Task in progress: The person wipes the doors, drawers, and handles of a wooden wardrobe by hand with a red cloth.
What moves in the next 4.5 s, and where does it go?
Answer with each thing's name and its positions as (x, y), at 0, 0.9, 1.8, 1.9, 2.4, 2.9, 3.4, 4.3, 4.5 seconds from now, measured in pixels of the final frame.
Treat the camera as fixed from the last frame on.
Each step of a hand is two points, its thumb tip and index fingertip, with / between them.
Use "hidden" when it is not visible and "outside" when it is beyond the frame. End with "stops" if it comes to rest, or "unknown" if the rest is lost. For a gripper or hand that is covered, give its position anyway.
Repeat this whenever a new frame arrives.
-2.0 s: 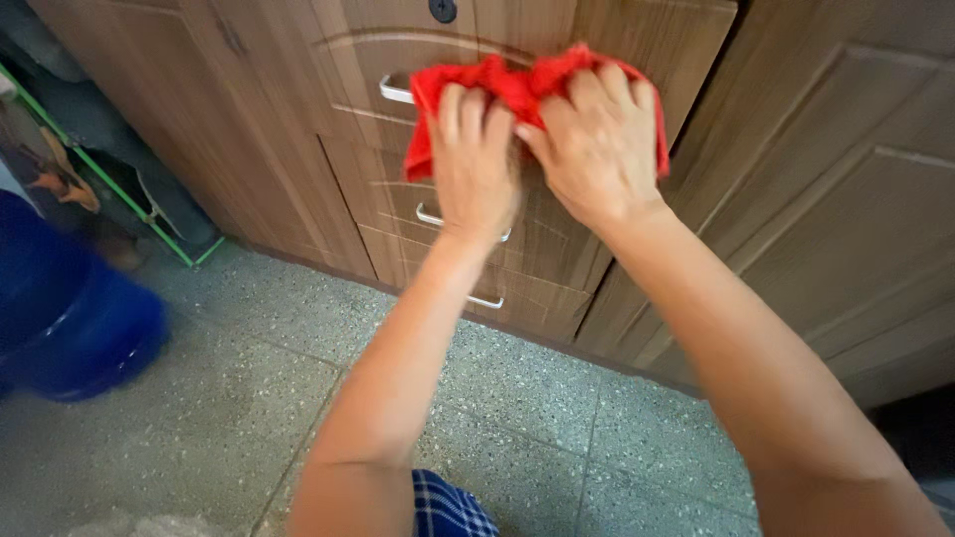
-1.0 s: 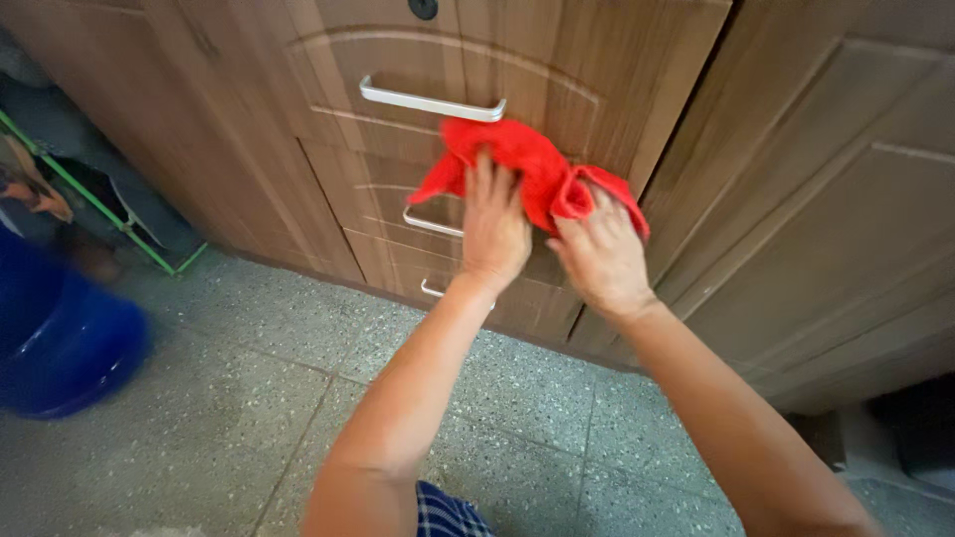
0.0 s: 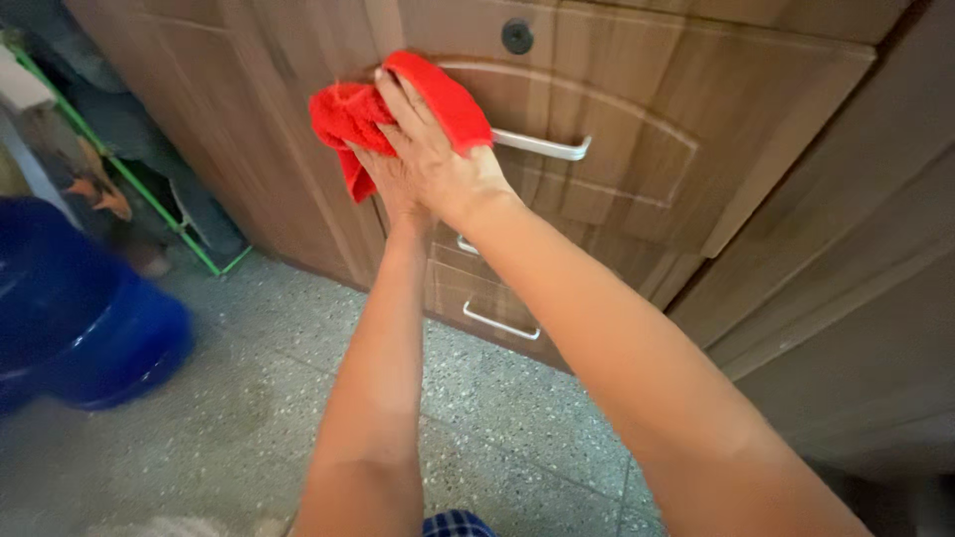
red cloth: (391, 116) (470, 202) (554, 247) (512, 230) (499, 262) (465, 261) (551, 243) (467, 286) (501, 289)
left hand: (430, 132)/(375, 99) (475, 206)/(438, 175) (554, 269)/(546, 234) (518, 249)/(512, 219) (519, 302)/(515, 278) (468, 278)/(451, 255) (560, 278)/(543, 243) (476, 296)/(463, 274) (515, 306)/(491, 276)
right hand: (406, 167)/(375, 123) (503, 249)/(484, 220) (558, 298)/(579, 278) (521, 277)/(532, 256) (511, 295)/(509, 286) (471, 298)/(463, 281) (567, 284)/(571, 256) (496, 327)/(487, 301) (533, 353)/(528, 320)

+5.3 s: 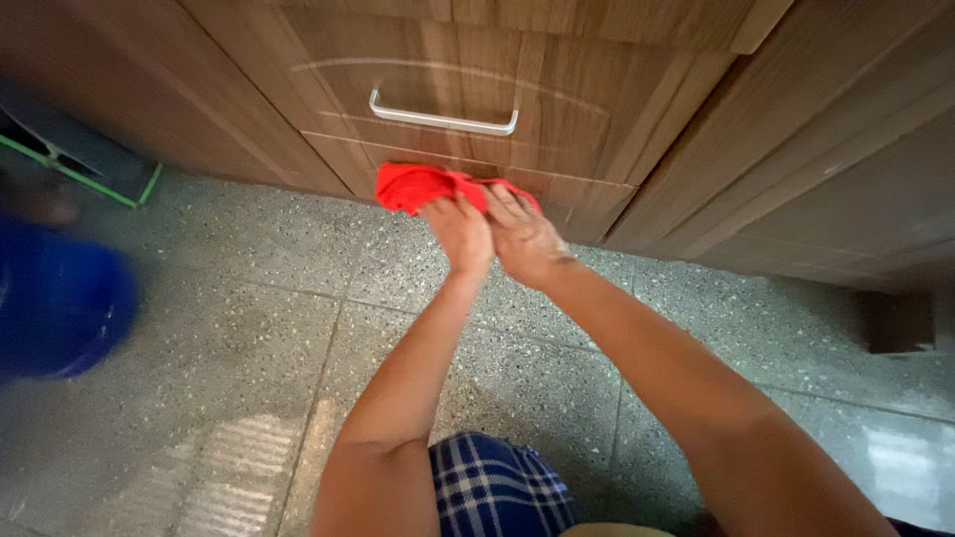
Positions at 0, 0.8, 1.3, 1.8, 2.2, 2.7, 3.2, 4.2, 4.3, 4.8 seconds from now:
red cloth: (448, 188) (441, 141) (477, 121) (428, 209) (509, 217) (418, 185) (483, 218) (536, 218) (549, 210) (541, 150)
left hand: (460, 187)/(428, 180) (420, 151)/(381, 131) (510, 162)/(501, 133) (392, 189)/(389, 183) (451, 209)/(490, 188) (410, 171)/(399, 173) (429, 205)/(461, 179) (494, 201)/(533, 185) (500, 195)/(536, 176) (501, 139)/(509, 116)
right hand: (503, 239)/(484, 207) (476, 217)/(468, 185) (522, 214)/(515, 182) (489, 266)/(471, 220) (524, 251)/(522, 209) (495, 250)/(483, 209) (528, 235)/(517, 201) (557, 222)/(549, 190) (559, 223)/(551, 190) (622, 180)/(613, 155)

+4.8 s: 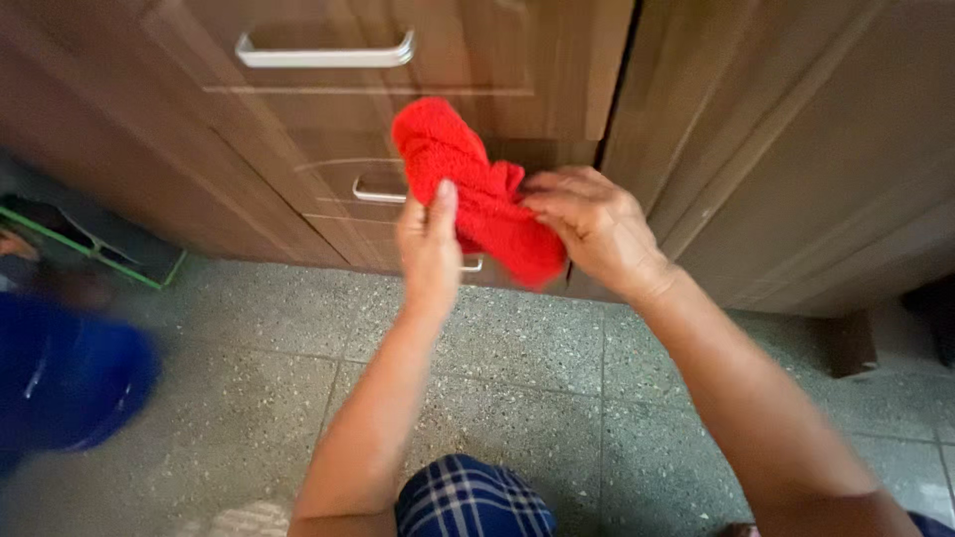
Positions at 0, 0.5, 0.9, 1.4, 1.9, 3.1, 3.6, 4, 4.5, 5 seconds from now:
red cloth: (477, 194) (517, 239) (552, 281) (536, 261) (514, 291) (555, 266) (477, 58) outside hidden hidden
left hand: (444, 188)/(452, 169) (432, 224)/(430, 220) (544, 250)/(546, 228) (444, 274)/(443, 248) (440, 242)/(457, 213) (483, 242)/(478, 215) (361, 58)/(343, 3) outside unknown
right hand: (548, 213)/(535, 194) (626, 156)/(615, 146) (572, 216)/(562, 142) (631, 190)/(621, 185) (586, 243)/(579, 202) (588, 228)/(582, 226) (563, 72)/outside outside unknown

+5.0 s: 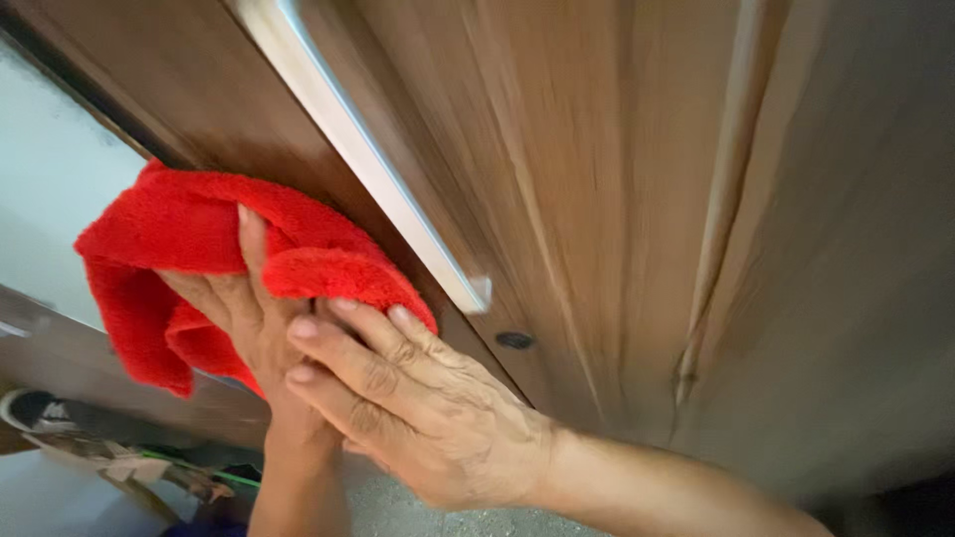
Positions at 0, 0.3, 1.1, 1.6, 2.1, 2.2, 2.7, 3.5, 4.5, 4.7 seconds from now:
red cloth: (239, 261) (148, 136) hidden hidden hidden hidden (209, 240) hidden (95, 262) (279, 355)
left hand: (365, 273)/(279, 208) (315, 178)/(195, 72) unknown
right hand: (361, 437)/(312, 367) (260, 433)/(235, 233) unknown

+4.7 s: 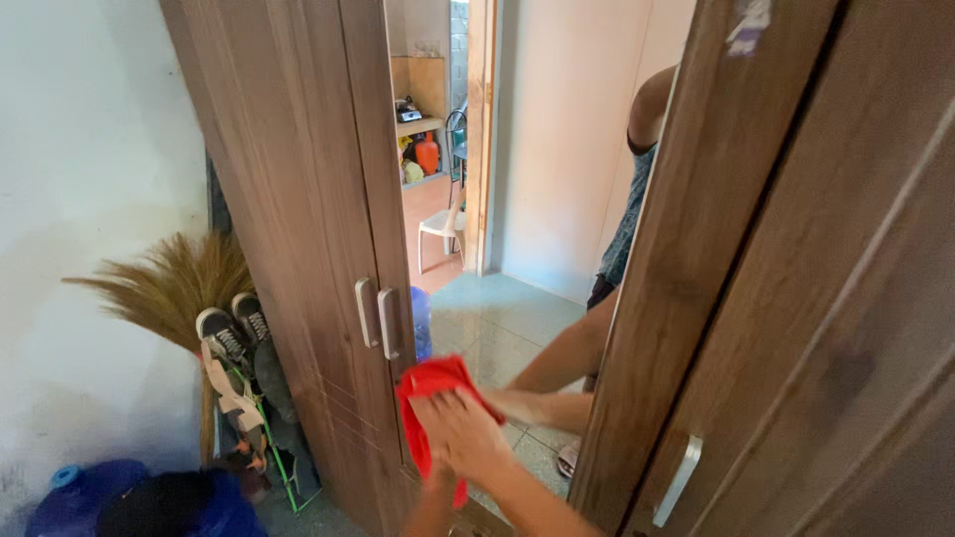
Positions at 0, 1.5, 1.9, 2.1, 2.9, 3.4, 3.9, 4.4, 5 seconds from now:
red cloth: (443, 410) (557, 201) (529, 365) (518, 435) (508, 428) (471, 419) (453, 411) (447, 442) (519, 483)
left hand: (437, 388)/(417, 368) (624, 181)/(574, 128) (567, 361)/(533, 326) (558, 448)/(519, 418) (534, 429)/(495, 406) (500, 419)/(462, 397) (471, 406)/(446, 387) (463, 434)/(441, 413) (539, 468)/(521, 450)
right hand: (436, 453)/(421, 399) (574, 254)/(605, 170) (544, 430)/(554, 362) (535, 502)/(536, 442) (516, 489)/(515, 433) (475, 468)/(469, 417) (447, 450)/(433, 405) (441, 475)/(425, 430) (520, 524)/(502, 473)

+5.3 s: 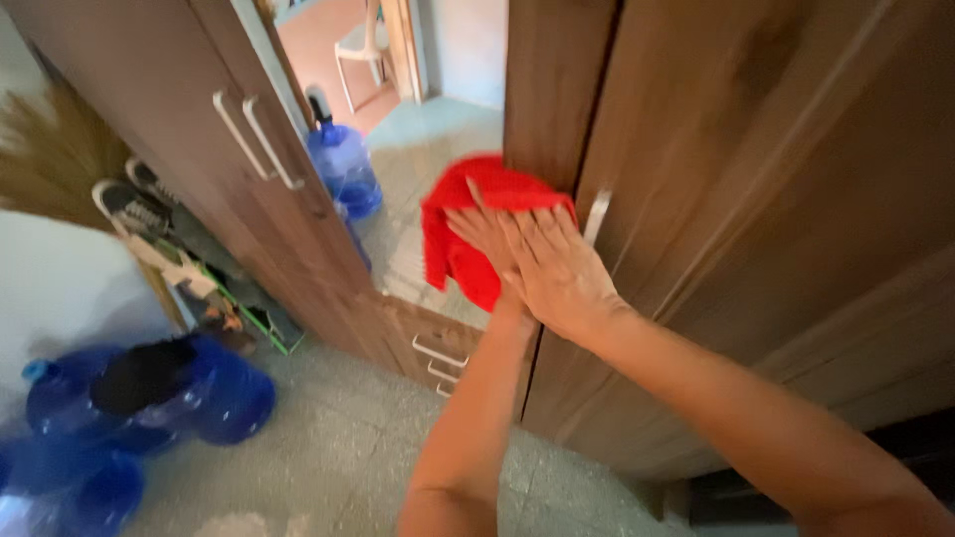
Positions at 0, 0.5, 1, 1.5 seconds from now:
red cloth: (485, 224) outside (381, 5) (479, 232)
left hand: (541, 202)/(484, 179) outside outside (522, 210)/(474, 189)
right hand: (508, 276)/(507, 215) outside unknown

